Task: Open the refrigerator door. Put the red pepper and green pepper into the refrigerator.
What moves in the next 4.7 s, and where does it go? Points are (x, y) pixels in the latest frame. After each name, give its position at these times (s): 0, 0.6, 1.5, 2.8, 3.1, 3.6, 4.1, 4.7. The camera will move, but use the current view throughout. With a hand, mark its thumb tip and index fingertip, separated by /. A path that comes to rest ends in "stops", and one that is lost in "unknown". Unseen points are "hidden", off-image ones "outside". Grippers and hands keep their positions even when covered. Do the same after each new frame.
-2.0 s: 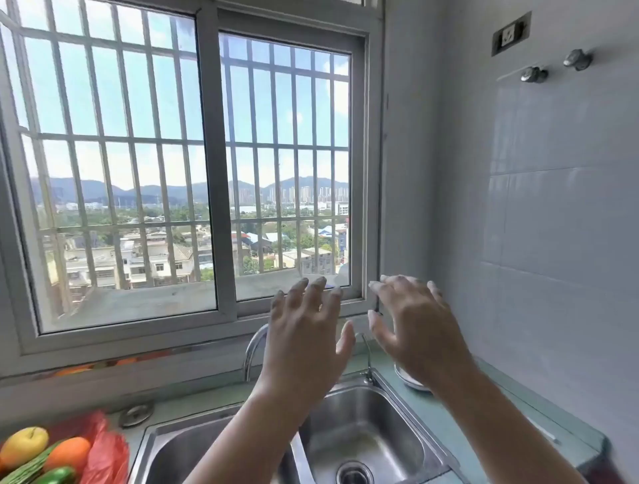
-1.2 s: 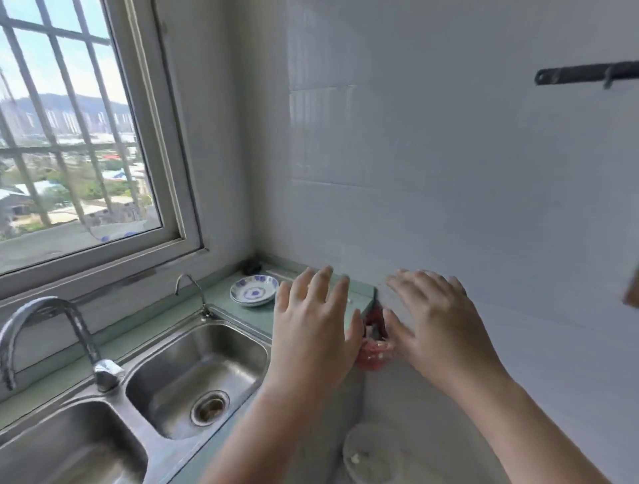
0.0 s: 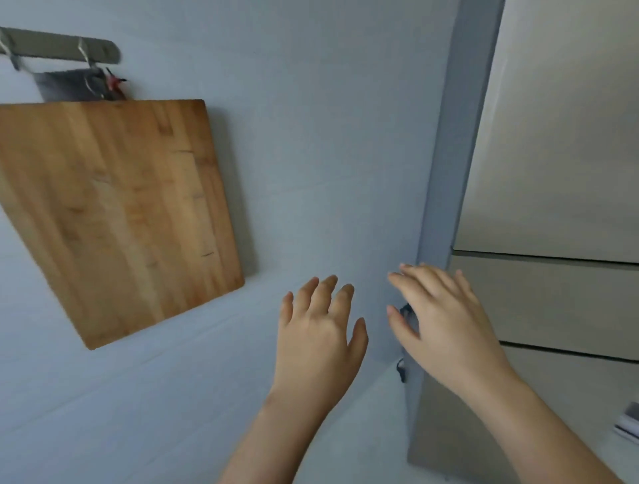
upper refrigerator door: (559, 130) (559, 130) (551, 117) (551, 145) (562, 152) (634, 154) outside outside
left hand: (358, 318)/(343, 296) (377, 250)/(375, 242) (469, 198)/(468, 177) (487, 214)/(487, 194) (513, 233)/(515, 208) (565, 261)/(583, 238) (539, 248)/(552, 233) (638, 272)/outside
right hand: (392, 303)/(397, 282) (408, 234)/(417, 226) (481, 198)/(486, 192) (489, 219)/(498, 211) (520, 239)/(531, 229) (597, 275)/(617, 263) (567, 258)/(577, 243) outside

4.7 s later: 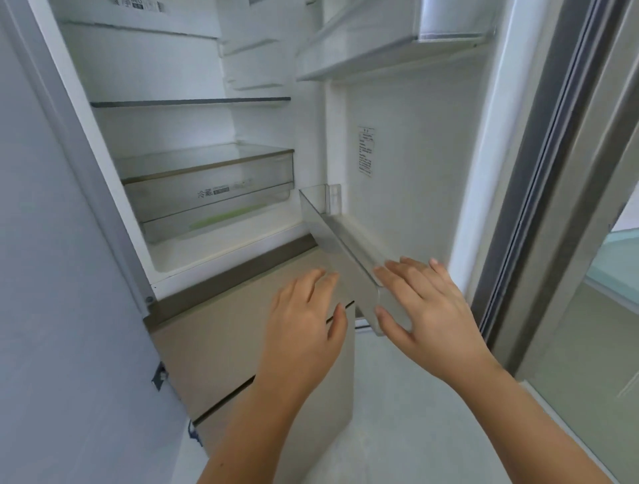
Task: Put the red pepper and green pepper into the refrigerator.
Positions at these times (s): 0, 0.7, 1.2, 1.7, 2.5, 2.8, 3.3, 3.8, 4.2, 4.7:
upper refrigerator door: (439, 150) (518, 118) (486, 114) (449, 111) (514, 136) hidden hidden hidden hidden hidden
left hand: (337, 303)/(334, 278) (473, 269)/(462, 251) (502, 230)/(491, 218) (504, 206)/(496, 198) (633, 239)/outside outside unknown
right hand: (379, 303)/(380, 272) (502, 265)/(502, 241) (532, 231)/(534, 214) (526, 206)/(530, 195) outside outside unknown

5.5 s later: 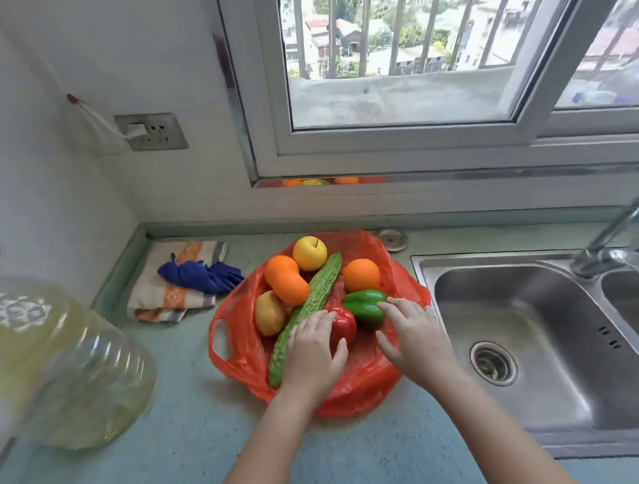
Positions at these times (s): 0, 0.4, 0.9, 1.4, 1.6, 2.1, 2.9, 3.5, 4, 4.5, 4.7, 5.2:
red bell pepper: (340, 325) (346, 324) (343, 328) (342, 317) (353, 308) (433, 358) hidden hidden hidden hidden hidden hidden
green bell pepper: (365, 308) (365, 306) (363, 310) (372, 295) (392, 288) (519, 355) hidden hidden hidden hidden hidden hidden
left hand: (345, 338)/(335, 315) (358, 321)/(345, 297) (356, 331)/(338, 298) (357, 323)/(338, 290) (372, 316)/(352, 276) (458, 384)/(444, 319) unknown
right hand: (377, 339)/(382, 315) (368, 314)/(372, 285) (362, 324)/(365, 284) (365, 308)/(379, 268) (381, 305)/(402, 261) (494, 374)/(556, 329) unknown

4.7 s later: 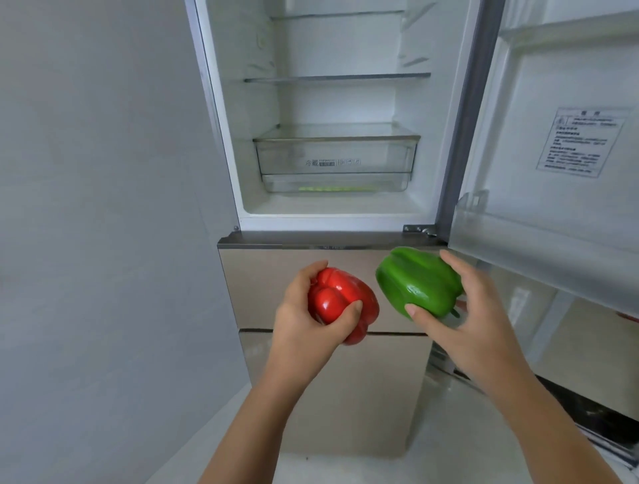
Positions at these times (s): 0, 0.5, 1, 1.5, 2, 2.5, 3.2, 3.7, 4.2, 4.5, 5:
red bell pepper: (342, 303) (318, 191) (296, 137) (299, 113) stops
green bell pepper: (419, 283) (366, 180) (333, 129) (335, 107) (328, 109) (325, 114) stops
left hand: (361, 308)/(333, 263) (329, 194)/(313, 166) (305, 139)/(288, 114) (307, 110)/(291, 91) (308, 110)/(293, 98) (305, 114)/(295, 103) (306, 118)/(293, 101) (303, 119)/(282, 99) (297, 130)/(292, 115) (284, 145)/(285, 142) (273, 185)/(269, 181)
right hand: (407, 310)/(436, 248) (360, 204)/(380, 162) (329, 147)/(353, 115) (330, 117)/(346, 91) (323, 113)/(334, 94) (323, 119)/(334, 102) (324, 123)/(336, 103) (329, 121)/(345, 102) (323, 121)/(331, 112) (306, 143)/(312, 139) (280, 179)/(283, 175)

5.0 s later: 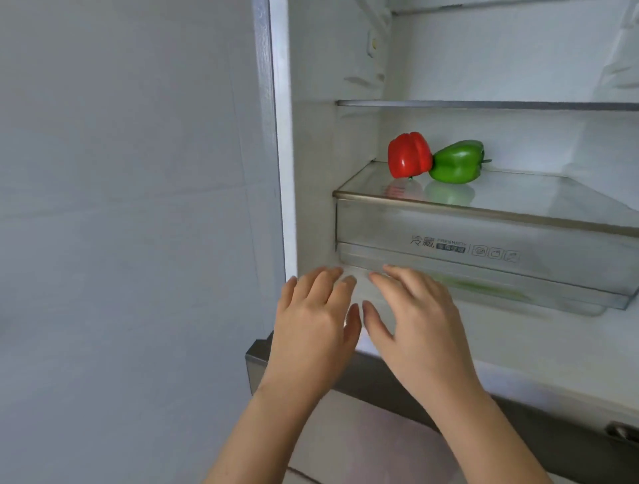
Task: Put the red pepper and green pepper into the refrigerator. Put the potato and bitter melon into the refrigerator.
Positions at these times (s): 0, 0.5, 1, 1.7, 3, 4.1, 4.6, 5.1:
left hand: (352, 302)/(346, 285) outside/(121, 452) unknown
right hand: (368, 298)/(373, 279) (172, 459)/(181, 406) unknown

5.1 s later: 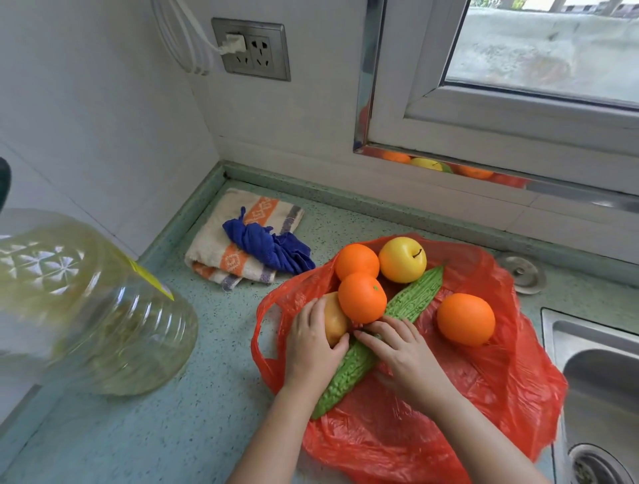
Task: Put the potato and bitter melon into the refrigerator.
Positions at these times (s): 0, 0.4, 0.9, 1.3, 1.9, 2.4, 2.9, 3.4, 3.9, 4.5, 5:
potato: (334, 318) (330, 324) (304, 319) (267, 319) (298, 358) outside hidden hidden hidden hidden hidden
bitter melon: (378, 339) (378, 345) (375, 346) (376, 320) (494, 299) outside hidden hidden hidden hidden hidden
left hand: (348, 333)/(324, 294) (342, 339)/(316, 303) (320, 348)/(287, 296) (290, 365)/(243, 286) (320, 423)/(274, 335) outside unknown
right hand: (373, 372)/(357, 332) (378, 375)/(362, 338) (383, 375)/(371, 332) (382, 352)/(390, 303) (470, 391)/(546, 317) unknown

